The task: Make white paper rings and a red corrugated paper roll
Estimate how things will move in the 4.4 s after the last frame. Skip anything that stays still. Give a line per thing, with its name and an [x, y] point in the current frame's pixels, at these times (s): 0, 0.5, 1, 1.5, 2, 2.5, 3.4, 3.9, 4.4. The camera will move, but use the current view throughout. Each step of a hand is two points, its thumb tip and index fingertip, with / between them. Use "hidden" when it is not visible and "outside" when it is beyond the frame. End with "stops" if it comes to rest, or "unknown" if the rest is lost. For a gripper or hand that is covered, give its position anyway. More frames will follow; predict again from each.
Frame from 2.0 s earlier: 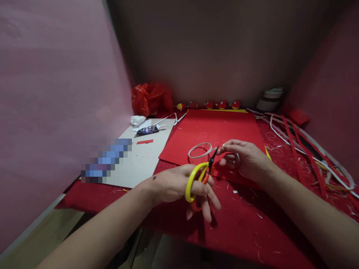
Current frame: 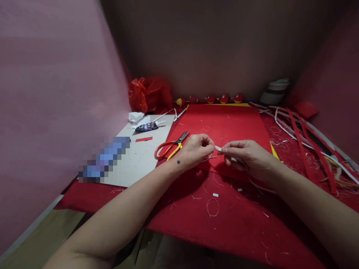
left hand: [214, 148]/[215, 151] [222, 152]/[218, 156] [222, 151]/[218, 157] [221, 149]/[219, 154] [220, 152]/[219, 154] [218, 152]/[218, 156] [217, 152]/[218, 158] [211, 145]/[213, 149] [231, 230]/[245, 246]
right hand: [221, 150]/[226, 159] [219, 152]/[225, 160] [220, 152]/[223, 159] [224, 152]/[225, 158] [223, 150]/[225, 157] [221, 152]/[223, 159] [220, 152]/[222, 160] [224, 147]/[225, 153] [226, 146]/[226, 150]

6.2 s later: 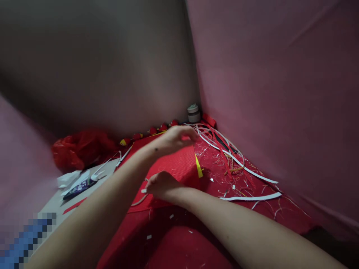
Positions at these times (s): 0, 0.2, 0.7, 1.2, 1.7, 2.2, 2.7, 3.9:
long white paper strip: [224, 150] [149, 125] [102, 160] [83, 205] [86, 205] [89, 200] [84, 215] [89, 213]
left hand: [194, 143]/[195, 143] [112, 113]/[110, 113] [103, 157]/[106, 148] [134, 185]/[141, 181] [135, 192]/[144, 186] [139, 192]/[143, 188] [141, 196]/[145, 191] [144, 196]/[148, 194]
right hand: [144, 187]/[147, 185] [146, 190]/[150, 194] [147, 191]/[150, 196] [146, 188]/[152, 191] [145, 191]/[151, 195] [145, 192]/[150, 196] [147, 194]/[149, 198] [147, 196]/[150, 202]

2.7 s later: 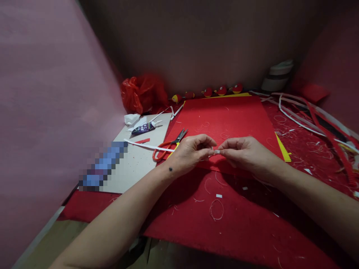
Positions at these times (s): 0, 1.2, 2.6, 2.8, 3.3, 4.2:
white paper strip: [219, 152] [219, 154] [231, 154] [230, 154] [231, 153] [309, 159]
long white paper strip: [160, 149] [161, 149] [161, 150] [161, 151] [161, 150] [215, 146]
left hand: [216, 152]/[218, 148] [214, 153]/[217, 153] [213, 153]/[215, 153] [213, 154]/[214, 155] [214, 153]/[214, 155] [210, 144]/[207, 146]
right hand: [220, 152]/[220, 157] [220, 155]/[224, 162] [222, 154]/[219, 158] [222, 154]/[220, 159] [221, 154]/[217, 157] [227, 150]/[228, 154]

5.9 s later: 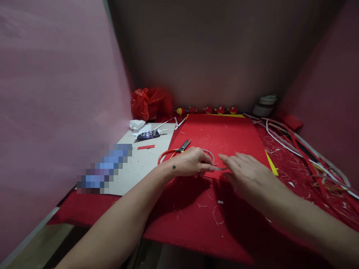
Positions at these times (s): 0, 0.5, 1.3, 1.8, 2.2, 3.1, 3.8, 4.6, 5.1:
white paper ring: [206, 157] [206, 157] [206, 157] [206, 157] [211, 158] [207, 153] [214, 159] stops
long white paper strip: [224, 170] [229, 173] [275, 167] [279, 167] [279, 169] [282, 167] [277, 167] stops
left hand: [215, 169]/[207, 176] [214, 169]/[207, 176] [212, 162]/[213, 162] [215, 165]/[215, 165] [214, 164]/[217, 161] [209, 154]/[207, 157] [217, 161]/[215, 162] [218, 162]/[214, 164] [216, 162]/[214, 165]
right hand: [232, 170]/[225, 163] [227, 173]/[224, 163] [231, 159]/[233, 163] [230, 158]/[230, 164] [224, 164]/[221, 164] [231, 156]/[229, 160] [224, 163]/[221, 166] [226, 164]/[221, 167] [224, 164]/[221, 169]

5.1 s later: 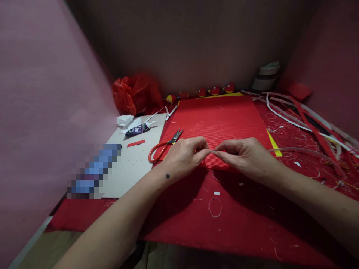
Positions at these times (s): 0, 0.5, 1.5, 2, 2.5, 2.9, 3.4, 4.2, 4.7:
red and yellow scissors: [165, 146] [165, 146] [165, 146] [165, 146] [164, 142] [190, 175] [194, 170] [196, 169] [191, 166]
white paper ring: [204, 152] [204, 151] [200, 151] [194, 149] [196, 150] [197, 146] [205, 136] [199, 139] [196, 140]
long white paper strip: [278, 149] [277, 149] [273, 143] [274, 142] [280, 144] [285, 144] [289, 150] [287, 153] [287, 154]
left hand: [209, 151]/[207, 154] [209, 151]/[208, 151] [208, 151]/[210, 146] [196, 143]/[194, 132] [165, 156]/[164, 148] [186, 188]/[186, 188] [192, 179]/[188, 182] [197, 176]/[192, 177] [196, 174]/[190, 180]
right hand: [217, 153]/[215, 158] [220, 152]/[217, 158] [218, 153]/[219, 160] [218, 148]/[221, 157] [216, 146]/[221, 156] [218, 141]/[222, 150] [220, 137]/[225, 147] [219, 139]/[220, 147] [215, 140]/[218, 146]

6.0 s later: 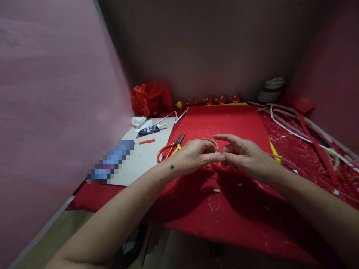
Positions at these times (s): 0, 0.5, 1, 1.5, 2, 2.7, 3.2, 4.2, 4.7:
long white paper strip: [279, 157] [274, 153] [268, 151] [267, 151] [267, 151] [265, 151] stops
left hand: [221, 155]/[217, 159] [218, 149]/[214, 159] [219, 158]/[217, 162] [216, 159]/[214, 164] [220, 157]/[217, 163] [216, 157]/[215, 159] [214, 159]/[214, 161] [216, 157]/[214, 162] [216, 157]/[215, 162]
right hand: [219, 154]/[212, 141] [218, 154]/[221, 161] [217, 157]/[222, 166] [217, 159]/[223, 168] [219, 157]/[223, 165] [219, 155]/[221, 163] stops

